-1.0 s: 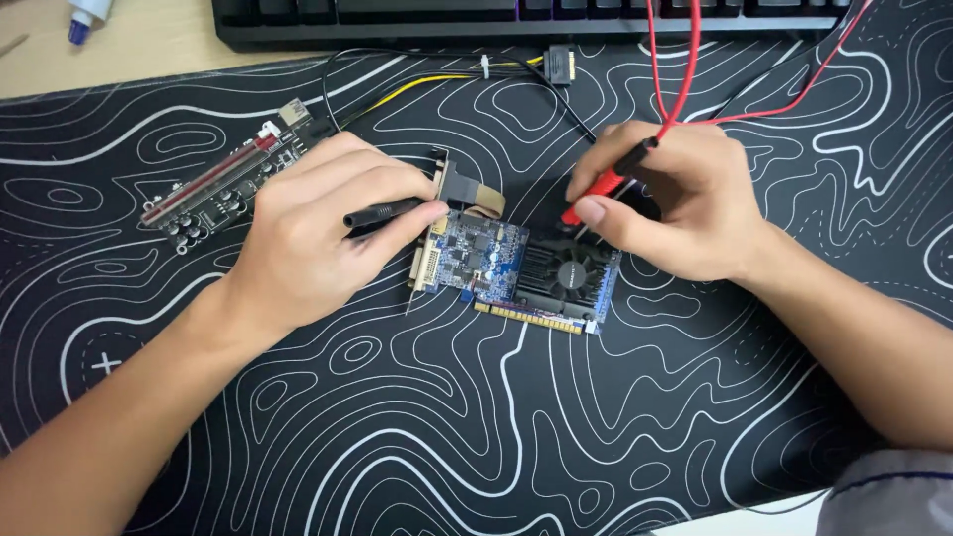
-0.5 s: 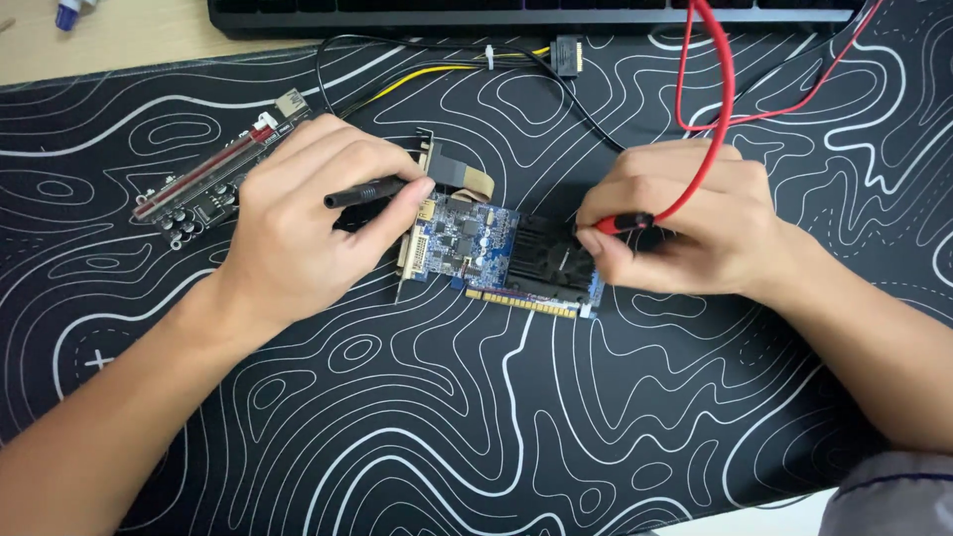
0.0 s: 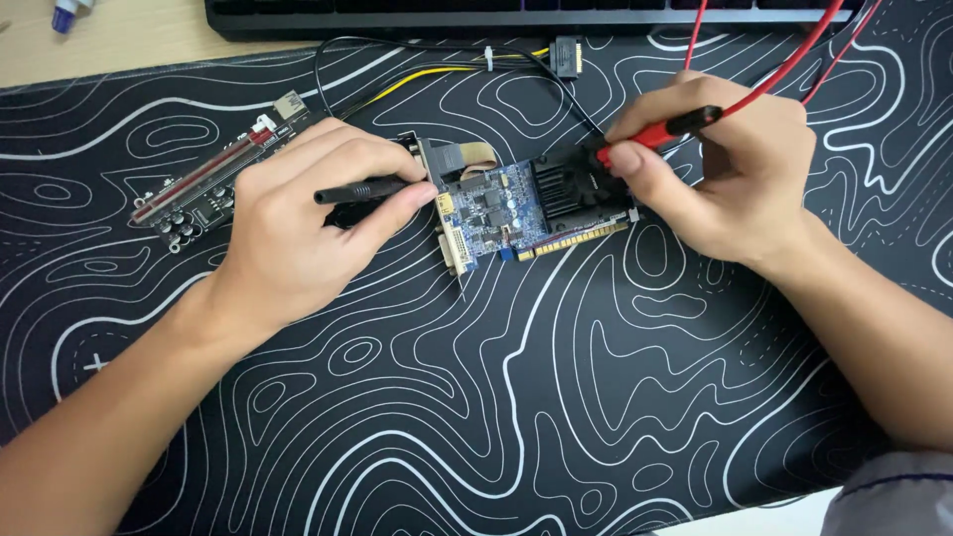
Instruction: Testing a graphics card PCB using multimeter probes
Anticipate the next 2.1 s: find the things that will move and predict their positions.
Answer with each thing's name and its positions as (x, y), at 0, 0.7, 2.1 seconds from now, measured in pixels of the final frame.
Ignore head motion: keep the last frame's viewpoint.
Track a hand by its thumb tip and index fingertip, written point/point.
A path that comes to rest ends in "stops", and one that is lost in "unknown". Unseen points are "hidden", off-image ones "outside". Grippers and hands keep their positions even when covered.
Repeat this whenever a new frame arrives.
red multimeter probe: (652, 137) (592, 187) (597, 175)
black multimeter probe: (365, 191) (364, 207) (341, 260)
left hand: (433, 183)/(416, 176) (426, 182)/(419, 179) (316, 326)/(364, 148)
right hand: (614, 141)/(621, 137) (562, 205)/(564, 184) (572, 199)/(574, 174)

